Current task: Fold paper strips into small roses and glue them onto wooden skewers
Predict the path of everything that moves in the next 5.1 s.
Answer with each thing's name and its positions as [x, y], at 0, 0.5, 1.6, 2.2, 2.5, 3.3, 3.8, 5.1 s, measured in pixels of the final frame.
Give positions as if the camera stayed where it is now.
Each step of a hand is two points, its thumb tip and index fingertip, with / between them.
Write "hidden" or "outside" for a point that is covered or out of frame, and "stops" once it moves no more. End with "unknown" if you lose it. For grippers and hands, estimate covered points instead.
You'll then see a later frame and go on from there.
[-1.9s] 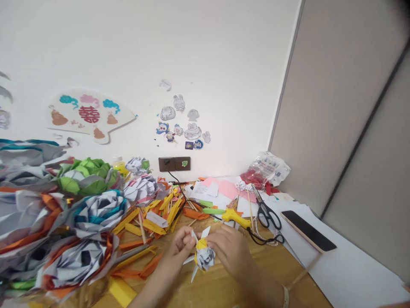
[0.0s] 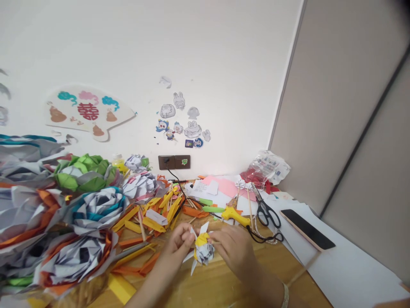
small white and yellow paper rose: [204, 250] [204, 251] [201, 269] [203, 272] [203, 275] [203, 270] [203, 282] [198, 260]
short wooden stick: [216, 242] hidden hidden hidden hidden hidden hidden [216, 227]
left hand: [199, 235]/[195, 237] [199, 235]/[195, 238] [201, 243]/[195, 248] [201, 246]/[197, 249] [202, 248]/[198, 250] [201, 245]/[195, 249] [204, 253]/[199, 254] [193, 239]/[192, 243]
right hand: [212, 239]/[211, 241] [214, 238]/[208, 236] [204, 254]/[205, 258] [200, 264]/[207, 264] [202, 258]/[209, 261] [206, 257]/[205, 261] [206, 264]/[208, 267] [217, 229]/[212, 231]

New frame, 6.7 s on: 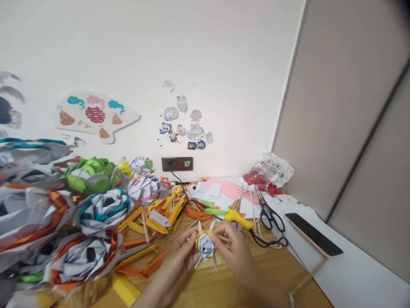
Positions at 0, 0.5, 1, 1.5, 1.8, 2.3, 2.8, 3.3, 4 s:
small white and yellow paper rose: [206, 245] [204, 252] [203, 255] stops
short wooden stick: [221, 238] [220, 246] hidden hidden hidden hidden hidden hidden hidden
left hand: [200, 234]/[202, 228] [199, 236]/[198, 242] [200, 234]/[197, 242] [202, 237]/[198, 240] [203, 238]/[198, 239] [201, 238]/[198, 242] stops
right hand: [213, 235]/[214, 240] [212, 241]/[211, 249] [207, 242]/[208, 250] [210, 240]/[210, 246] [210, 241]/[211, 246] [209, 242]/[212, 247] [210, 246]/[211, 248] [211, 244]/[209, 247] [209, 248]/[208, 253]

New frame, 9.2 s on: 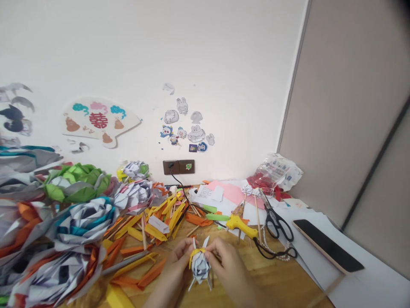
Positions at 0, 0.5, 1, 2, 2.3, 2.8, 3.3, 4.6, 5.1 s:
small white and yellow paper rose: [199, 264] [199, 263] [200, 263] [200, 261] [200, 250] [202, 249] [200, 252] stops
short wooden stick: [213, 252] [215, 250] [214, 252] [220, 246] [221, 244] [216, 244] stops
left hand: [200, 247]/[198, 249] [200, 244]/[197, 247] [200, 244]/[197, 247] [198, 244]/[197, 246] [196, 243]/[193, 240] [197, 243]/[194, 242] [193, 247]/[188, 247] stops
right hand: [210, 254]/[207, 259] [210, 254]/[208, 249] [208, 251]/[208, 255] [213, 249]/[205, 246] [215, 239]/[213, 248] [217, 244]/[213, 246] [217, 240]/[211, 241] [216, 247]/[212, 245] [215, 246]/[211, 246]

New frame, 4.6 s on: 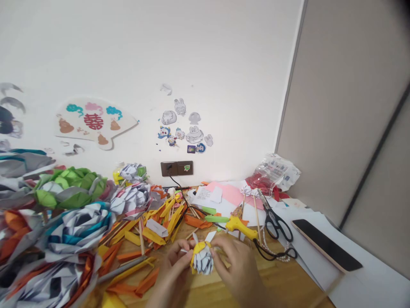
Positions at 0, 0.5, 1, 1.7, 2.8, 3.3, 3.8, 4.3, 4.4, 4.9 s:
short wooden stick: [217, 248] [218, 247] [219, 248] hidden [214, 244] [218, 240] [219, 251] [217, 252] [217, 250] [223, 237]
right hand: [216, 250]/[213, 248] [216, 249]/[211, 249] [215, 246]/[213, 254] [215, 250]/[216, 260] [215, 246]/[211, 251] [219, 242]/[212, 235] [215, 248]/[213, 251] [218, 251]/[210, 252] [217, 249]/[209, 249] [215, 235]/[216, 242]

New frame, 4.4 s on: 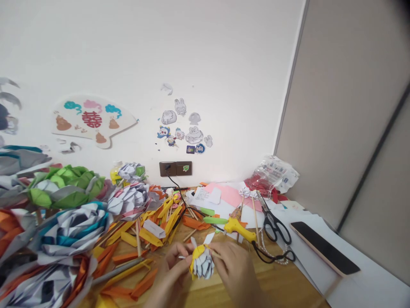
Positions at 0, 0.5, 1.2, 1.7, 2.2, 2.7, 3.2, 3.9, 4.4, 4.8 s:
small white and yellow paper rose: [202, 262] [198, 258] [208, 269] [208, 271] [202, 266] [201, 270] stops
short wooden stick: [216, 253] [221, 239] hidden hidden [217, 251] [217, 254] hidden hidden [215, 257] [215, 254]
left hand: [196, 255]/[188, 261] [191, 252]/[184, 254] [198, 261]/[193, 238] [197, 250]/[205, 251] [198, 252]/[199, 252] [200, 254]/[198, 258] [200, 252]/[196, 264] stops
right hand: [215, 252]/[207, 252] [213, 238]/[215, 244] [220, 246]/[213, 251] [216, 247]/[211, 246] [209, 255]/[206, 252] [209, 255]/[211, 260] [208, 257]/[208, 266] [209, 257]/[209, 264] [207, 255]/[208, 264] [205, 254]/[208, 255]

